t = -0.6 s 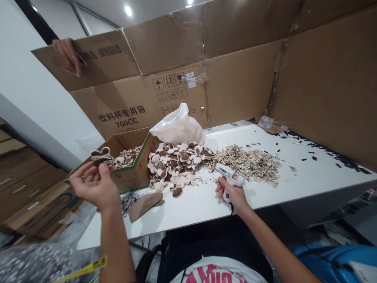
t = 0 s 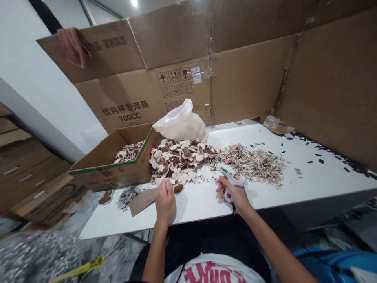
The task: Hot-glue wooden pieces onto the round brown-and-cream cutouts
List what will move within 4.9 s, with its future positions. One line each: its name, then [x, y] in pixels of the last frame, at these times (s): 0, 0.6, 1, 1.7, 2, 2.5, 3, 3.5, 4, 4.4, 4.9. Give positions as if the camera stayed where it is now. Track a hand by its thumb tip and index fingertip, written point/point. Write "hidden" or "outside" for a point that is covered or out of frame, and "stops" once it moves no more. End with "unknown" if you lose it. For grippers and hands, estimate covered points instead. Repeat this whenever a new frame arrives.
white hot glue gun: [232, 178] [224, 182] [224, 183] [221, 187] [221, 187] [222, 187] [222, 186] [227, 184] [234, 176] [234, 175] [237, 174]
brown-and-cream round cutout: [178, 188] [178, 188] [190, 185] [192, 184] [192, 184] [192, 184] [191, 184] [192, 185] [211, 183] [217, 185] [220, 182]
left hand: [168, 183]/[172, 190] [183, 189]/[177, 182] [196, 186]/[190, 182] [192, 187]/[187, 182] [192, 187]/[187, 182] [191, 187]/[186, 182] [191, 187]/[186, 182] [191, 187]/[187, 182] [208, 183]/[208, 178] [213, 180]/[215, 181] [216, 191]/[216, 190]
right hand: [220, 176]/[218, 183] [213, 186]/[217, 198] [214, 188]/[217, 198] [213, 195]/[220, 204] [213, 195]/[220, 205] [215, 195]/[221, 205] [214, 196]/[221, 205] [217, 191]/[218, 205] [222, 178]/[218, 181] [221, 176]/[224, 182] unknown

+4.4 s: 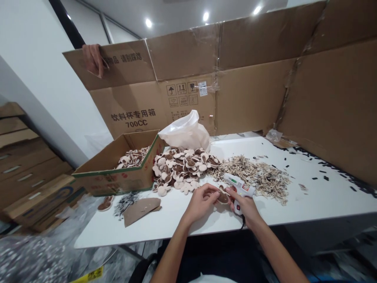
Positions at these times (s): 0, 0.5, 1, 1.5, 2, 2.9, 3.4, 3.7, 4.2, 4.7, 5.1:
white hot glue gun: [240, 187] [242, 186] [245, 185] [237, 187] [234, 188] [232, 191] stops
brown-and-cream round cutout: [223, 197] [225, 193] [228, 191] [220, 196] [219, 199] [217, 200] [216, 202] [215, 206] stops
left hand: [219, 191]/[220, 192] [221, 202]/[220, 201] [212, 195]/[214, 200] [213, 199]/[213, 201] [216, 203]/[217, 205] [218, 205]/[217, 205] [220, 206]/[218, 205] [222, 209]/[221, 214] [222, 210]/[222, 218] [222, 208]/[222, 217] [222, 209]/[221, 214]

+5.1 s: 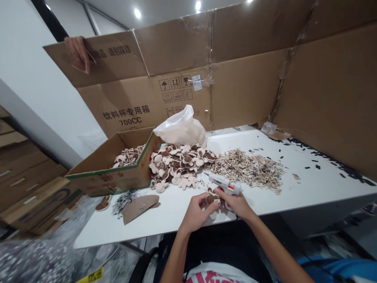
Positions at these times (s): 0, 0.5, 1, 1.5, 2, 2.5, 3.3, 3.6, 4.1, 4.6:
white hot glue gun: [227, 186] [227, 186] [227, 186] [227, 186] [233, 182] [233, 180] [235, 179] stops
brown-and-cream round cutout: [211, 199] [210, 200] [210, 199] [209, 199] [194, 190] hidden hidden hidden hidden hidden
brown-and-cream round cutout: hidden hidden hidden hidden hidden hidden [196, 150] [198, 170] [211, 195] [211, 194]
left hand: [219, 202]/[218, 207] [219, 203]/[218, 208] [219, 204]/[219, 207] [217, 202]/[216, 206] [198, 191]/[199, 187] unknown
right hand: [216, 189]/[219, 200] [215, 191]/[217, 199] [215, 191]/[217, 198] [215, 189]/[218, 198] [221, 182]/[220, 188] [221, 181]/[220, 188] [223, 180]/[223, 186] stops

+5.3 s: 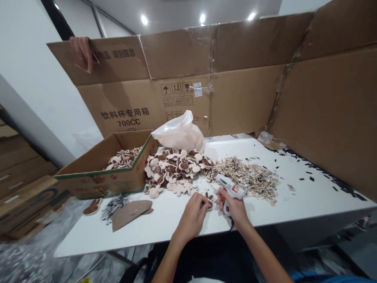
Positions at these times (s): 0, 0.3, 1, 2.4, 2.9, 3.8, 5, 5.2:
white hot glue gun: [231, 189] [221, 194] [218, 198] [218, 200] [219, 200] [225, 199] [228, 189] [229, 189]
brown-and-cream round cutout: [207, 202] [188, 192] [189, 192] [190, 192] [190, 192] [194, 193] [214, 201] [214, 200]
left hand: [207, 203]/[208, 207] [188, 192]/[189, 193] [188, 193]/[189, 194] [189, 194]/[190, 195] [188, 194]/[189, 195] [194, 196]/[195, 197] [205, 203]/[206, 199] [206, 204]/[209, 201]
right hand: [219, 188]/[218, 195] [212, 197]/[213, 207] [209, 204]/[213, 216] [210, 205]/[215, 221] [211, 205]/[216, 221] [214, 202]/[210, 207] [216, 191]/[217, 193] [216, 191]/[217, 193]

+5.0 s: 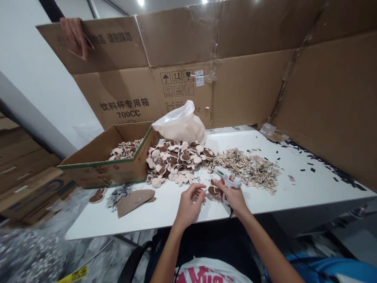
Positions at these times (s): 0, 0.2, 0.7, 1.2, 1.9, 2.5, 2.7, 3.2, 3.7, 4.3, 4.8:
small pale wooden piece: hidden hidden [208, 194] [210, 193] [214, 189] stops
left hand: [206, 192]/[207, 189] [207, 193]/[210, 190] [210, 196]/[211, 196] [213, 195]/[211, 196] [217, 193]/[216, 195] [215, 192]/[214, 194] [215, 193]/[214, 195] [215, 192]/[213, 194] [214, 192]/[213, 194] [215, 191]/[211, 193] [216, 193]/[208, 186]

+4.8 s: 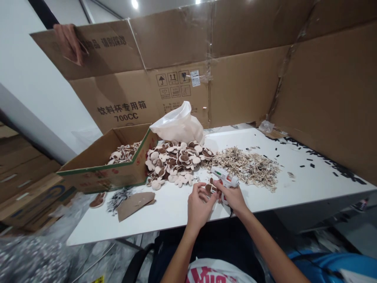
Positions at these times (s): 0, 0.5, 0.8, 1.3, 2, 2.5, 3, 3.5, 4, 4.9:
left hand: [216, 193]/[208, 187] [216, 193]/[214, 194] [216, 193]/[213, 197] [216, 194]/[214, 198] [211, 190]/[211, 196] [209, 189]/[209, 198] [209, 190]/[209, 198] [207, 190]/[207, 192] [201, 188]/[203, 195] [210, 192]/[207, 200]
right hand: [214, 181]/[216, 186] [214, 181]/[216, 186] [214, 182]/[216, 188] [215, 181]/[216, 185] [213, 183]/[215, 188] [212, 183]/[215, 192] [212, 184]/[214, 191] [215, 181]/[216, 187] [219, 178]/[219, 183] [212, 185]/[214, 195]

